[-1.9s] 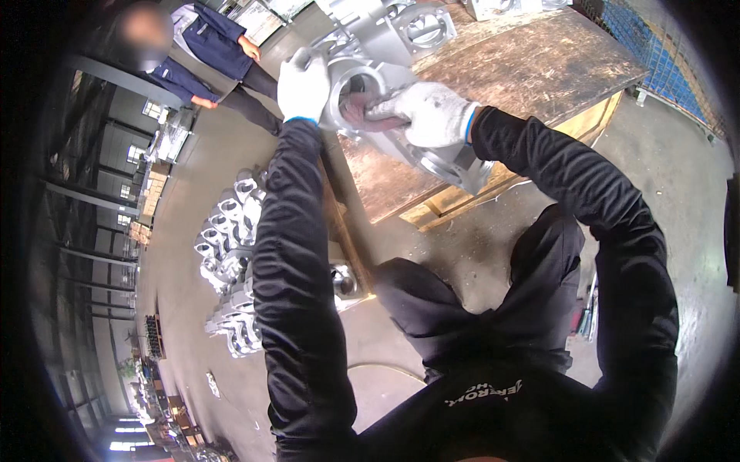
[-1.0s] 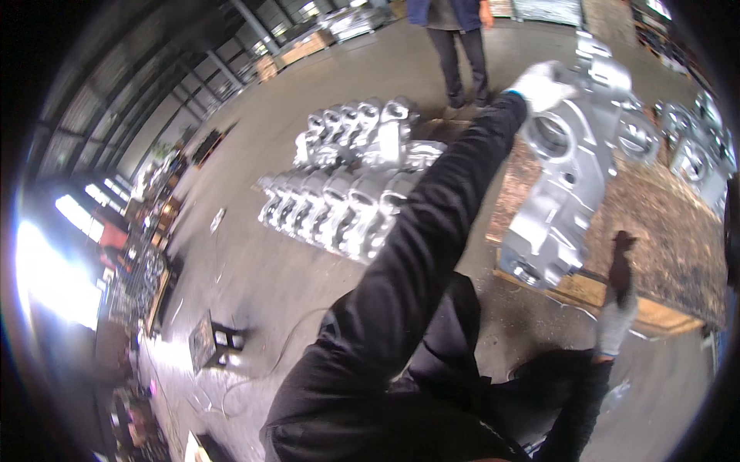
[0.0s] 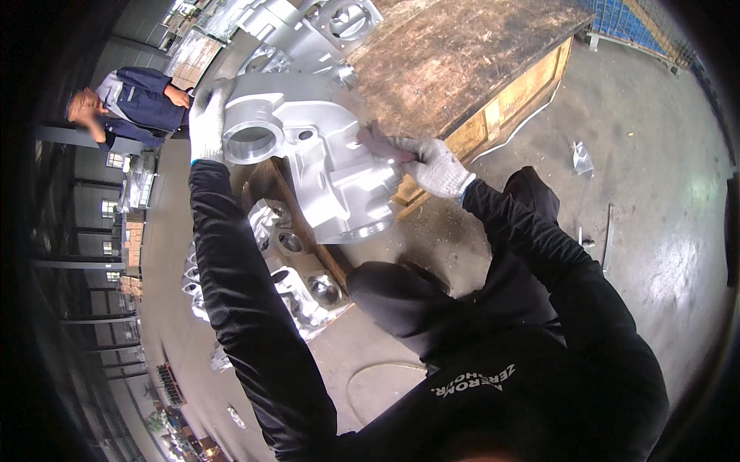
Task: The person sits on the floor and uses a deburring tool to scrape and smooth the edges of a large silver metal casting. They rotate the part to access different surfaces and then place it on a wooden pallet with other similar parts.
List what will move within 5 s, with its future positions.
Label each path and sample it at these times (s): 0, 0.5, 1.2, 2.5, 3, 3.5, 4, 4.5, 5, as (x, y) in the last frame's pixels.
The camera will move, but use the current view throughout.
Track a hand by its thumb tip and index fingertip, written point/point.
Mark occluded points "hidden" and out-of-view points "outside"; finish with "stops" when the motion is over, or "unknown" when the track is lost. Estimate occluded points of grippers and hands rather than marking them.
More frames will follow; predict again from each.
large silver metal casting: (318, 150) (313, 140) (313, 145) (333, 149) (339, 130) (330, 137) (319, 142) (326, 143) (329, 137)
maroon abrasive pad: (384, 144) (418, 185) (451, 159) (404, 54) (421, 89) (414, 77) (412, 102) (577, 152) (436, 32)
left hand: (224, 85)/(225, 82) (235, 86)/(230, 78) (262, 69)/(248, 78) (236, 67)/(242, 63) (252, 55)/(247, 54) (248, 66)/(242, 62) (251, 68)/(247, 65) (259, 63)/(238, 66) (267, 57)/(238, 70)
right hand: (405, 162)/(387, 142) (431, 200)/(420, 179) (468, 183)/(450, 149) (402, 73)/(407, 69) (412, 88)/(411, 90) (412, 98)/(416, 87) (427, 112)/(423, 97) (577, 166)/(577, 145) (462, 39)/(449, 27)

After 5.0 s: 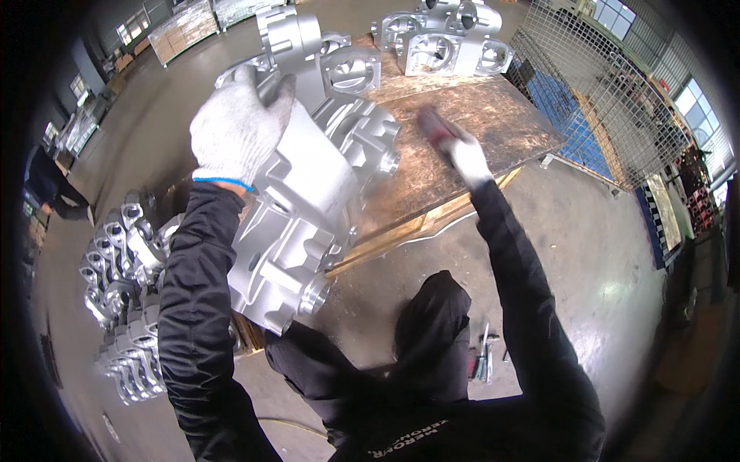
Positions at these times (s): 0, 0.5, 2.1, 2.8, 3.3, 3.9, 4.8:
large silver metal casting: (310, 196) (311, 175) hidden (130, 145) (159, 154) (176, 179) (70, 142)
maroon abrasive pad: (434, 127) (417, 188) (514, 348) hidden hidden hidden hidden
left hand: (296, 81)/(256, 74) (246, 84)/(238, 67) unknown
right hand: (454, 144)/(446, 127) (423, 198)/(408, 181) (507, 344)/(525, 342) (355, 90)/(364, 105) (237, 135)/(249, 109) (228, 182)/(245, 169) (101, 135)/(99, 137)

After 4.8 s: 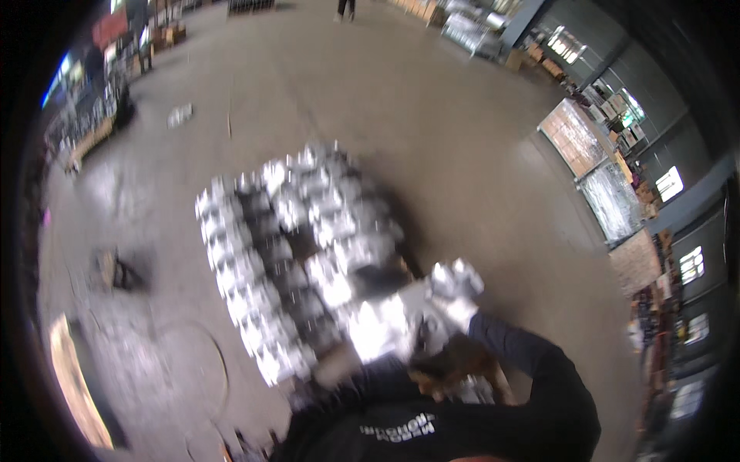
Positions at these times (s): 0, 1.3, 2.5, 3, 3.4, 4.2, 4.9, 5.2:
large silver metal casting: (410, 314) (444, 258) (385, 269) (384, 271) (389, 279) stops
large silver metal casting: (451, 444) (451, 444) (451, 444) (451, 444) (451, 444) (456, 444) (448, 431) (437, 433)
left hand: (416, 328)/(411, 320) (439, 269)/(442, 273) (391, 276)/(390, 280) (392, 268)/(384, 274) (430, 335)/(423, 343) (440, 432)/(439, 437) (419, 415)/(433, 409) (410, 415)/(430, 393)
right hand: (431, 291)/(431, 277) (451, 254)/(447, 262) (400, 264)/(396, 269) (399, 262)/(397, 269) (426, 242)/(426, 244) (344, 298)/(343, 293) outside outside

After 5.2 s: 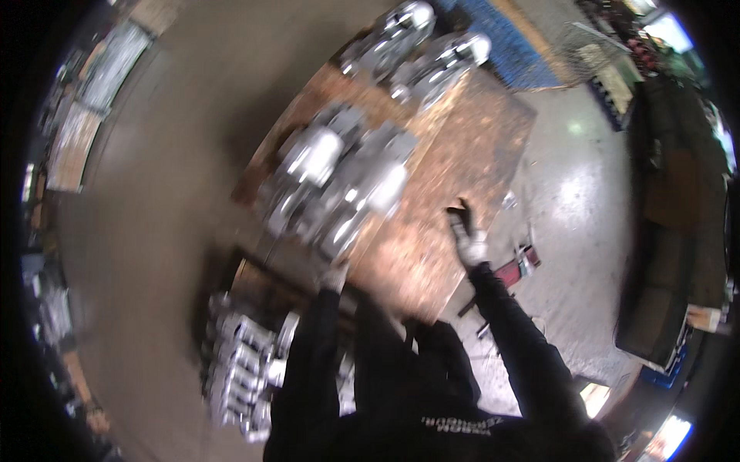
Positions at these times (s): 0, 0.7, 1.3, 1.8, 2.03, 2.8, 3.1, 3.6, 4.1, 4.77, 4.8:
large silver metal casting: (364, 194) (376, 228) (444, 261) (402, 225) (397, 237) (376, 256) (376, 256) (376, 256) (424, 256) (472, 269) (472, 269)
metal hand file with dark handle: hidden hidden hidden hidden hidden hidden hidden hidden (523, 241) (487, 259) (487, 260)
left hand: (347, 259)/(312, 247) (394, 271)/(366, 279) (439, 306)/(414, 307) (430, 283)/(403, 298) (445, 301)/(416, 319) (498, 336)/(498, 330) (487, 325)/(485, 320) (475, 327)/(476, 322) (496, 265)/(498, 252) (506, 263)/(507, 252) (505, 263)/(503, 252)
right hand: (452, 218)/(459, 200) (411, 186)/(394, 156) (503, 248)/(498, 235) (463, 298)/(454, 296) (470, 283)/(463, 280) (552, 246)/(557, 237) (525, 259)/(527, 255) (510, 265)/(516, 255) (522, 251)/(526, 246) (491, 272)/(494, 258) (490, 275)/(493, 260)

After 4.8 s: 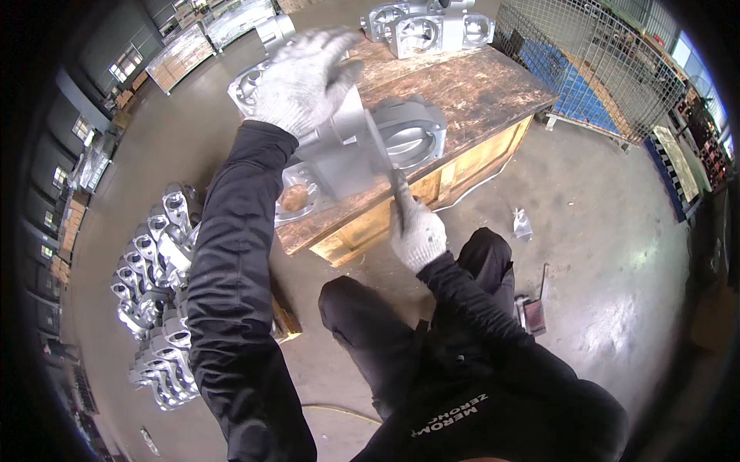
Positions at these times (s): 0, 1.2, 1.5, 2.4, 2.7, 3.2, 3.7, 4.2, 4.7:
metal hand file with dark handle: (388, 163) (410, 124) (419, 124) (439, 123) (457, 131) (461, 129) (421, 101) (428, 106) (410, 96)
left hand: (348, 67)/(347, 47) (323, 61)/(311, 57) (319, 63)/(308, 58) (303, 68)/(298, 62) (287, 64)/(278, 68) (281, 74)/(269, 74) (287, 72)/(280, 74) (286, 72)/(282, 74) (296, 73)/(293, 74)
right hand: (395, 207)/(402, 171) (420, 167)/(420, 134) (421, 164)/(425, 136) (448, 154)/(447, 131) (479, 148)/(468, 134) (474, 138)/(460, 119) (452, 125)/(439, 109) (446, 123)/(433, 110) (435, 111)/(425, 104)

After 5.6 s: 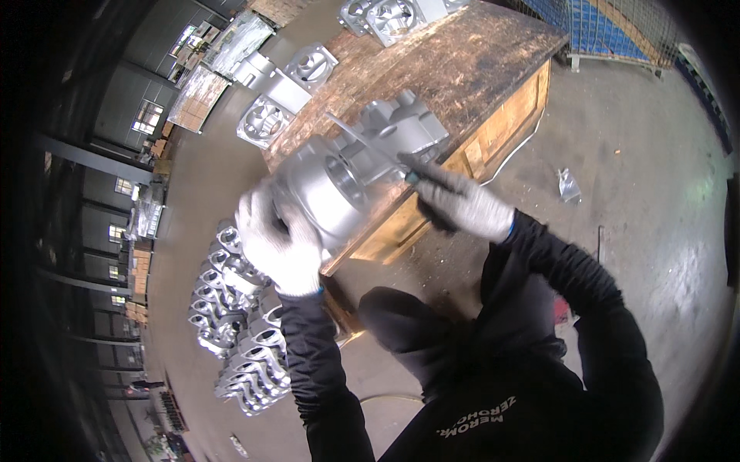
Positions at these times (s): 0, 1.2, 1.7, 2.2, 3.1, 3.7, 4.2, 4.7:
large silver metal casting: (345, 179) (335, 162) (332, 161) (335, 160) (326, 166) (334, 171) (329, 167) (327, 163)
metal hand file with dark handle: (391, 162) (340, 155) (340, 149) (346, 142) (307, 112) (323, 148) (325, 161) (339, 165)
left hand: (281, 192)/(277, 177) (250, 120)/(255, 124) (247, 127)/(251, 133) (248, 126)/(247, 126) (233, 128)/(224, 126) (244, 120)/(239, 117) (243, 116)/(238, 118) (246, 113)/(243, 116)
right hand: (420, 186)/(405, 156) (340, 190)/(329, 193) (353, 164)/(345, 172) (358, 141)/(344, 148) (353, 128)/(329, 105) (350, 181)/(336, 149) (332, 195)/(334, 161) (337, 200)/(342, 169)

